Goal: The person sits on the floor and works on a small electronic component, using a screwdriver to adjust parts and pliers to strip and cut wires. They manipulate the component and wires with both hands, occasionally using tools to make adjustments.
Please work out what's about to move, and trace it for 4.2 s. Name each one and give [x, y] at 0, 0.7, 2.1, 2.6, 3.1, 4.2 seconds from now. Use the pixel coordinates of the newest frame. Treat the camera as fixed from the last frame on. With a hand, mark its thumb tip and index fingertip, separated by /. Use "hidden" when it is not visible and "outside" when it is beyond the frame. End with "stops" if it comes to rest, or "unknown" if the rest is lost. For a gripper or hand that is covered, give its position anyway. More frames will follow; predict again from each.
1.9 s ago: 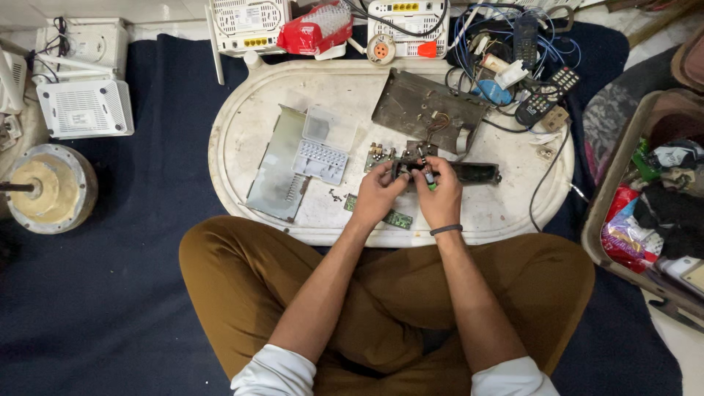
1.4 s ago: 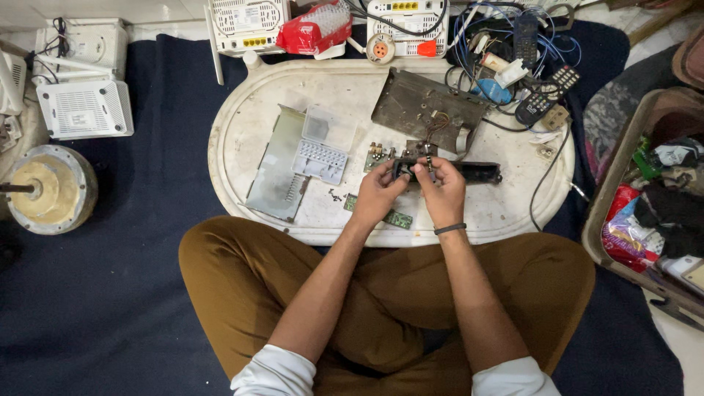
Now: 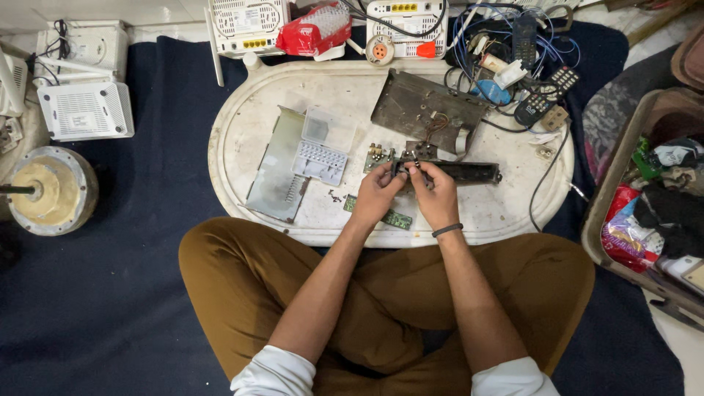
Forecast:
long black plastic panel: [449, 172] [447, 170] [467, 144] stops
green-handled screwdriver: [427, 179] [427, 180] [441, 176] [439, 177] stops
right hand: [411, 170]/[408, 165] [413, 168]/[409, 165] [419, 169]/[426, 170] [420, 169]/[427, 171] [421, 168]/[427, 171] [412, 175]/[425, 161]

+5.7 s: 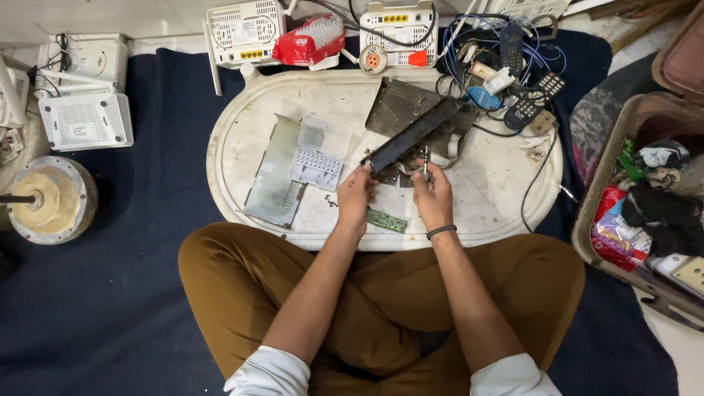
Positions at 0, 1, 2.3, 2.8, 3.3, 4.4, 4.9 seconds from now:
long black plastic panel: [412, 134] [410, 124] [390, 146] [388, 141] [396, 141] [388, 127] [382, 123]
green-handled screwdriver: [426, 173] [418, 181] [413, 194] [415, 190] [419, 180] stops
left hand: [366, 167]/[374, 169] [388, 178]/[393, 174] [378, 178]/[380, 178] [383, 179]/[381, 172] [387, 175]/[387, 167] [388, 177]/[383, 160] [387, 176]/[379, 156]
right hand: [416, 174]/[417, 162] [399, 181]/[414, 154] [397, 196]/[399, 180] [399, 190]/[408, 172] [404, 180]/[407, 170] [406, 174]/[412, 171] [404, 177]/[405, 166]

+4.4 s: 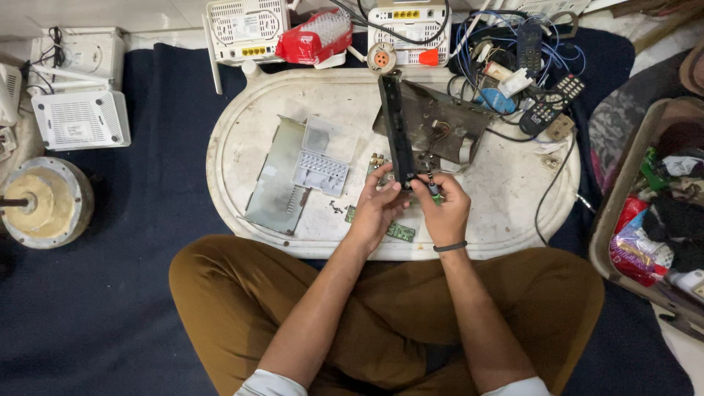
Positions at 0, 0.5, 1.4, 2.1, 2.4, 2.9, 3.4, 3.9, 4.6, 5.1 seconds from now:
long black plastic panel: [397, 132] [391, 127] [410, 130] [408, 132] [409, 133] [411, 139] [410, 140] [410, 140] [409, 143] [403, 143]
green-handled screwdriver: [435, 191] [430, 190] [423, 192] [419, 192] [418, 191] [414, 194] [412, 194] [417, 191] [418, 188] [425, 188]
left hand: [396, 185]/[392, 166] [395, 184]/[387, 162] [384, 179]/[390, 160] [384, 180]/[390, 161] [383, 179]/[390, 160] [394, 185]/[392, 166] [393, 182]/[393, 170] [391, 181]/[390, 169] [389, 182]/[389, 170] [381, 178]/[391, 177]
right hand: [415, 183]/[421, 180] [413, 185]/[414, 174] [412, 186]/[411, 171] [405, 190]/[411, 172] [404, 190]/[411, 172] [399, 194]/[405, 174] [398, 196]/[404, 175] [403, 189]/[407, 173] [414, 182]/[403, 175] [411, 183]/[413, 171]

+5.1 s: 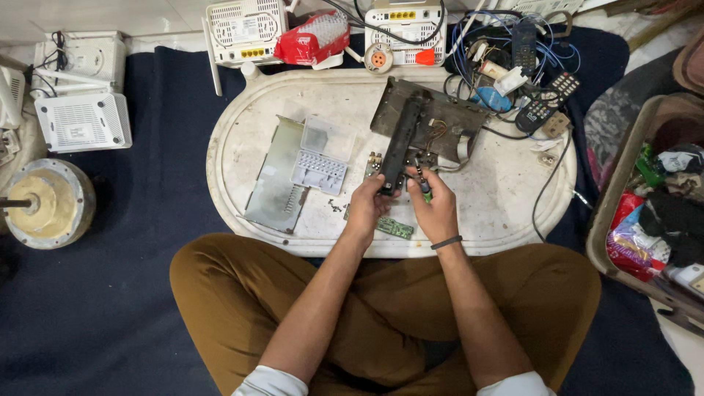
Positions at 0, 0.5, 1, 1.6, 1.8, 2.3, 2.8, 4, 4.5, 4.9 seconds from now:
long black plastic panel: [401, 142] [377, 123] [406, 125] [379, 131] [363, 131] stops
green-handled screwdriver: [424, 186] [444, 182] [420, 193] [442, 186] [445, 192] [441, 187] [432, 187] [423, 192] [427, 189] [426, 186]
small black switch component: hidden hidden hidden hidden hidden hidden [421, 179] [411, 183] [407, 187] [387, 184]
left hand: [379, 176]/[390, 176] [371, 170]/[373, 159] [397, 181]/[391, 162] [367, 169]/[363, 160] [354, 167]/[350, 157] [357, 169]/[353, 161] [378, 180]/[366, 156] [376, 174]/[371, 169] [406, 193]/[401, 186] [396, 188]/[390, 176]
right hand: [409, 181]/[411, 169] [428, 174]/[427, 169] [403, 192]/[404, 175] [424, 173]/[426, 170] [442, 169]/[441, 171] [426, 173]/[429, 172] [413, 178]/[416, 177] [407, 193]/[411, 182] [413, 188]/[414, 179] [417, 187]/[418, 172]

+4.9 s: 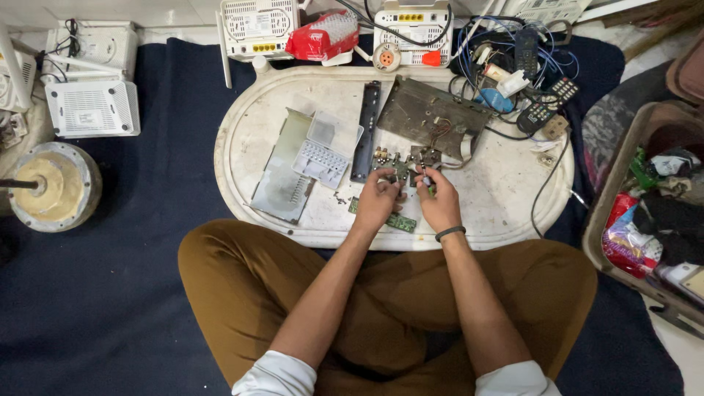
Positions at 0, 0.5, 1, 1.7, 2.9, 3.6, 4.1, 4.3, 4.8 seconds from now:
green-handled screwdriver: [428, 183] [418, 192] [399, 205] [405, 212] stops
small black switch component: [389, 181] [394, 181] [368, 172] [367, 169] [368, 171] [382, 177] [381, 177] stops
gray ribbon cable with white connector: [465, 150] [465, 150] [465, 150] [464, 151] [448, 154] [456, 143] stops
left hand: [398, 185]/[392, 173] [394, 187]/[394, 172] [378, 175]/[370, 162] [379, 176]/[372, 162] [379, 178]/[369, 163] [388, 189]/[383, 169] [391, 189]/[386, 169] [388, 190]/[384, 169] [390, 188]/[377, 166]
right hand: [418, 184]/[420, 169] [407, 189]/[412, 177] [398, 208]/[397, 193] [460, 156]/[476, 143] [454, 149]/[456, 143] [403, 186]/[400, 174] [409, 171]/[411, 163] stops

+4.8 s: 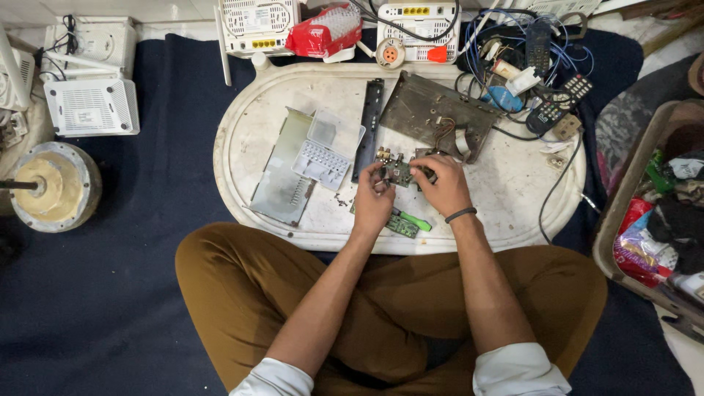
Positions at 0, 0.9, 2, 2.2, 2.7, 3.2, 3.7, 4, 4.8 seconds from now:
small black switch component: [380, 178] [378, 173] [377, 173] [378, 172] [380, 171] [392, 170] [459, 144] [476, 149] [472, 147]
thin blue wire: [563, 55] [563, 55] [563, 55] [563, 55] [563, 55] [563, 55] [563, 55] [563, 55] [513, 114]
left hand: [393, 188]/[380, 164] [391, 181]/[378, 162] [395, 184]/[377, 162] [392, 183]/[378, 160] [394, 184]/[379, 160] [408, 184]/[394, 158] [471, 163]/[461, 137] [483, 163]/[480, 139] [470, 140]/[477, 146]
right hand: [412, 172]/[413, 164] [415, 168]/[415, 160] [415, 167]/[415, 161] [415, 167]/[415, 162] [426, 160]/[429, 153] [504, 139]/[522, 127] [511, 142]/[522, 131] [515, 144]/[524, 131] [484, 148]/[491, 139]

